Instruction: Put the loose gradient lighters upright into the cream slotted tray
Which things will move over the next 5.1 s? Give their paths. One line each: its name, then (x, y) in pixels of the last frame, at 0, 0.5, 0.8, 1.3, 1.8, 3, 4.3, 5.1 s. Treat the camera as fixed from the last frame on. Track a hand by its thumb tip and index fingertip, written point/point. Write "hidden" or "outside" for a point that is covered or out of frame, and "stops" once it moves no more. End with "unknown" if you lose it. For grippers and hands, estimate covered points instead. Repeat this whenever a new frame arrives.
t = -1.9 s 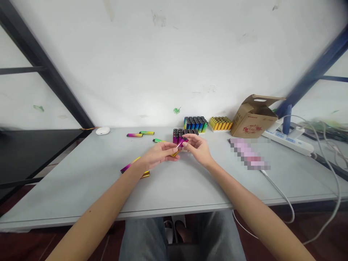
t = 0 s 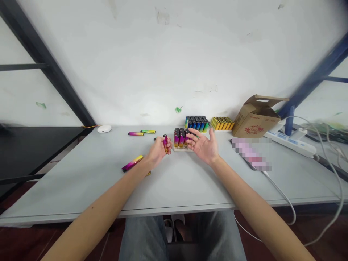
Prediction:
magenta-gold gradient lighter: (166, 144) (167, 145) (167, 144) (168, 145) (170, 148) (185, 142) (191, 139) hidden
magenta-gold gradient lighter: (135, 133) (135, 133) (135, 133) (135, 133) (135, 133) (135, 133) (135, 133) (148, 141)
left hand: (166, 139)/(167, 143) (167, 138)/(170, 144) (168, 140)/(169, 143) (167, 138)/(171, 143) (171, 143)/(173, 146) (181, 147)/(180, 144) (147, 138)/(143, 131) (151, 138)/(143, 143)
right hand: (211, 127)/(190, 130) (211, 126)/(190, 130) (211, 126)/(189, 130) (210, 127)/(190, 130) (209, 127)/(190, 130) (189, 137)/(188, 136) (196, 139)/(190, 135) (194, 139)/(192, 133)

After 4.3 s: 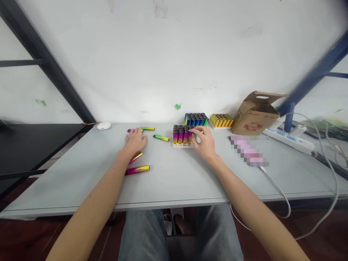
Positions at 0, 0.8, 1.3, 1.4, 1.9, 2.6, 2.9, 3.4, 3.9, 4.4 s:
magenta-gold gradient lighter: (132, 130) (147, 138) (145, 130) (146, 128) (162, 140) (167, 145) (168, 145) (166, 144) (164, 142) (167, 140)
left hand: (146, 136)/(142, 129) (151, 135)/(143, 140) (147, 134)/(146, 130) (151, 130)/(152, 129) (163, 131)/(169, 142) (169, 141)/(170, 144) (170, 140)/(171, 144) (169, 139)/(170, 143) (166, 137)/(169, 140) (177, 140)/(176, 140)
right hand: (194, 136)/(189, 132) (193, 136)/(191, 130) (194, 135)/(192, 131) (194, 135)/(192, 131) (199, 129)/(198, 127) (200, 129)/(197, 128) (199, 129)/(197, 128) (199, 130)/(197, 128) (198, 130)/(196, 128) (195, 135)/(191, 129)

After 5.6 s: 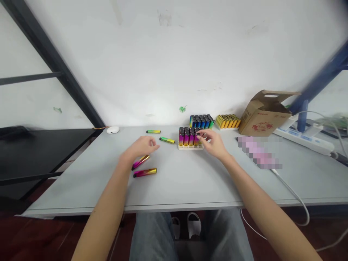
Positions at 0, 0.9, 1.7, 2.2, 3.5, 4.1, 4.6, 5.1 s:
magenta-gold gradient lighter: (141, 162) (175, 140) (178, 151) (173, 146) (175, 148) (174, 147) (183, 149) (191, 140)
left hand: (158, 147)/(153, 149) (170, 133)/(168, 136) (187, 148)/(187, 154) (171, 135)/(178, 146) (174, 141)/(176, 148) (174, 140)/(177, 145) (189, 153)/(188, 155) (186, 151)/(185, 144)
right hand: (197, 137)/(196, 134) (185, 148)/(184, 139) (188, 143)/(184, 143) (202, 132)/(194, 138) (204, 132)/(195, 135) (205, 131)/(196, 135) (187, 146)/(185, 142) (193, 138)/(194, 137)

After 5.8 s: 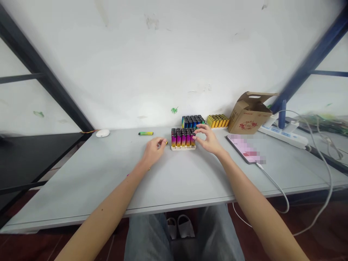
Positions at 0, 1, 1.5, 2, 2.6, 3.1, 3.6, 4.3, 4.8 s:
magenta-gold gradient lighter: (129, 175) (156, 151) (175, 137) (179, 155) (167, 150) (166, 149) (168, 150) (168, 148) (173, 151)
left hand: (167, 141)/(168, 143) (162, 149)/(161, 145) (171, 136)/(166, 135) (185, 157)/(186, 159) (168, 138)/(170, 152) (168, 141)/(169, 148) (170, 143)/(171, 149) (168, 138)/(172, 146) (181, 147)/(179, 146)
right hand: (194, 137)/(194, 134) (192, 136)/(195, 125) (183, 143)/(181, 138) (183, 142)/(180, 136) (193, 135)/(184, 137) (194, 135)/(186, 137) (194, 135)/(186, 137) (193, 135)/(186, 137) (182, 143)/(179, 141)

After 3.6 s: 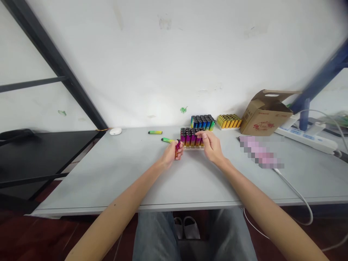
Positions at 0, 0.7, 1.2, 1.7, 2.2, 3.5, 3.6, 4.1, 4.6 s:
magenta-gold gradient lighter: (178, 149) (179, 147) (184, 150) (186, 146) (194, 140) (192, 140) hidden hidden hidden
green-yellow gradient lighter: (167, 140) (167, 140) (167, 140) (167, 140) (170, 140) (170, 142) (170, 140) (180, 142) (169, 137)
left hand: (179, 142)/(180, 148) (177, 137)/(182, 145) (191, 146)/(188, 146) (191, 150)/(189, 147) (169, 142)/(171, 140) (168, 145)/(168, 143) (168, 144)/(169, 141) (184, 145)/(181, 143) (170, 134)/(171, 137)
right hand: (204, 135)/(196, 136) (203, 135)/(196, 137) (192, 142)/(189, 141) (190, 143)/(190, 141) (194, 140)/(194, 138) (193, 143)/(189, 136) (194, 141)/(191, 134) (191, 144)/(187, 137) (195, 141)/(189, 143)

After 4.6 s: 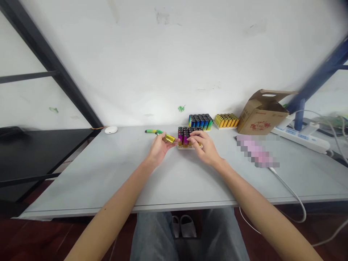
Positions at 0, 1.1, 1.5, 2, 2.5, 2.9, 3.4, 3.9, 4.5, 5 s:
green-yellow gradient lighter: (166, 136) (173, 146) (168, 144) (167, 143) (170, 141) (169, 144) (172, 145) (173, 145) (172, 144) (178, 146)
left hand: (167, 132)/(168, 137) (174, 136)/(177, 148) (168, 135)/(168, 147) (165, 133)/(169, 145) (168, 130)/(177, 138) (169, 137)/(171, 145) (173, 141)/(174, 144) (172, 140)/(174, 143) (172, 138)/(178, 142) (182, 140)/(182, 141)
right hand: (193, 141)/(187, 142) (216, 125)/(191, 129) (217, 122)/(198, 126) (215, 124)/(202, 125) (216, 124)/(201, 125) (216, 123)/(201, 125) (216, 124)/(201, 125) (216, 123)/(201, 125) (216, 123)/(200, 126) (193, 139)/(191, 137)

